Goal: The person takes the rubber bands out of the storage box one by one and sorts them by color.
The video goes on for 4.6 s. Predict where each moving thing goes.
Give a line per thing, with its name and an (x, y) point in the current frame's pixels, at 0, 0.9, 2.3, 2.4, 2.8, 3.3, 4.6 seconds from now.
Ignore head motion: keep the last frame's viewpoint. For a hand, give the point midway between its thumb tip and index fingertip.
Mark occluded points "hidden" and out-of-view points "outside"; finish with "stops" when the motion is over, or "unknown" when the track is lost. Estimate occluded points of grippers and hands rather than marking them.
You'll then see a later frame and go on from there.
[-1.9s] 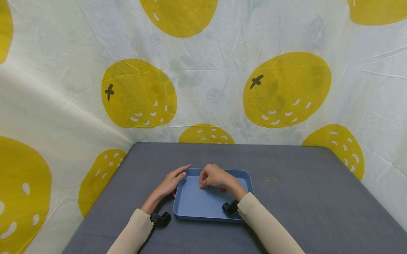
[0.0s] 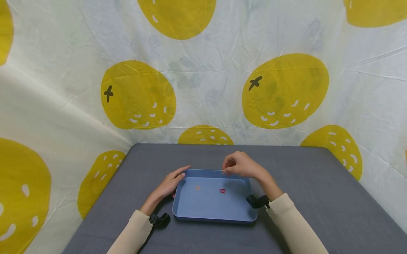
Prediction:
orange rubber band: (223, 173) (256, 172) (280, 179) stops
right hand: (227, 173) (262, 172) (286, 181) (286, 181) (286, 182) (287, 182) (285, 176)

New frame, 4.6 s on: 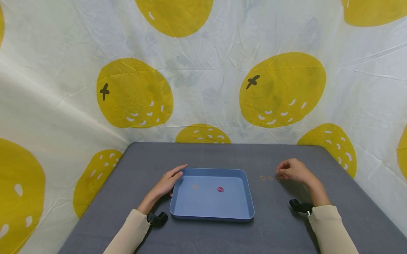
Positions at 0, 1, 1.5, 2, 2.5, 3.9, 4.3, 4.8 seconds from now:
right hand: (282, 174) (273, 169) (267, 170) (259, 171) (250, 169) (224, 174) (221, 176) (215, 179)

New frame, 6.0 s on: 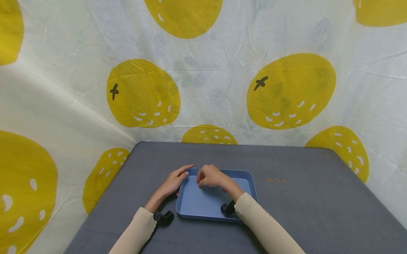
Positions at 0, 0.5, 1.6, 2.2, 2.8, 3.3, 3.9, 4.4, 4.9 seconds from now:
orange rubber band: hidden hidden hidden (202, 186) (203, 185) (208, 182) (221, 176) (235, 174) (247, 175)
right hand: (202, 186) (204, 187) (204, 187) (204, 184) (205, 183) (212, 181) (225, 176) (240, 174) (252, 176)

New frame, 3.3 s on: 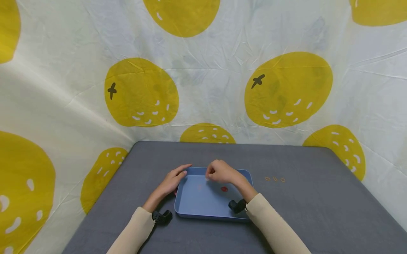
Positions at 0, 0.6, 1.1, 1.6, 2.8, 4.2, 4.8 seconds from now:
orange rubber band: (207, 180) (220, 174) (234, 171) (245, 172) (263, 176) (289, 178) (290, 178)
right hand: (211, 178) (224, 174) (238, 171) (250, 173) (267, 176) (294, 179) (295, 179)

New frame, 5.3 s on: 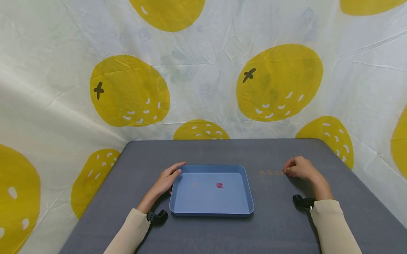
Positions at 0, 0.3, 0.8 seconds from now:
right hand: (290, 173) (288, 171) (281, 165)

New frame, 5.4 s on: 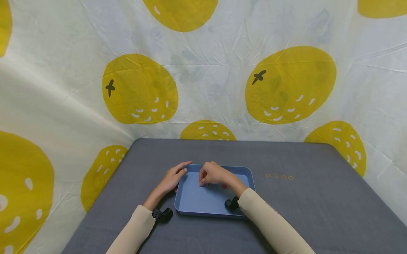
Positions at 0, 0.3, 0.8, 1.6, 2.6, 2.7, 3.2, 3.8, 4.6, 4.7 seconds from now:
orange rubber band: (201, 185) (202, 184) (209, 179) (226, 171) (268, 169) (272, 169) (290, 173) (296, 178) stops
right hand: (204, 185) (205, 185) (212, 179) (231, 173) (274, 171) (279, 171) (297, 175) (303, 180) stops

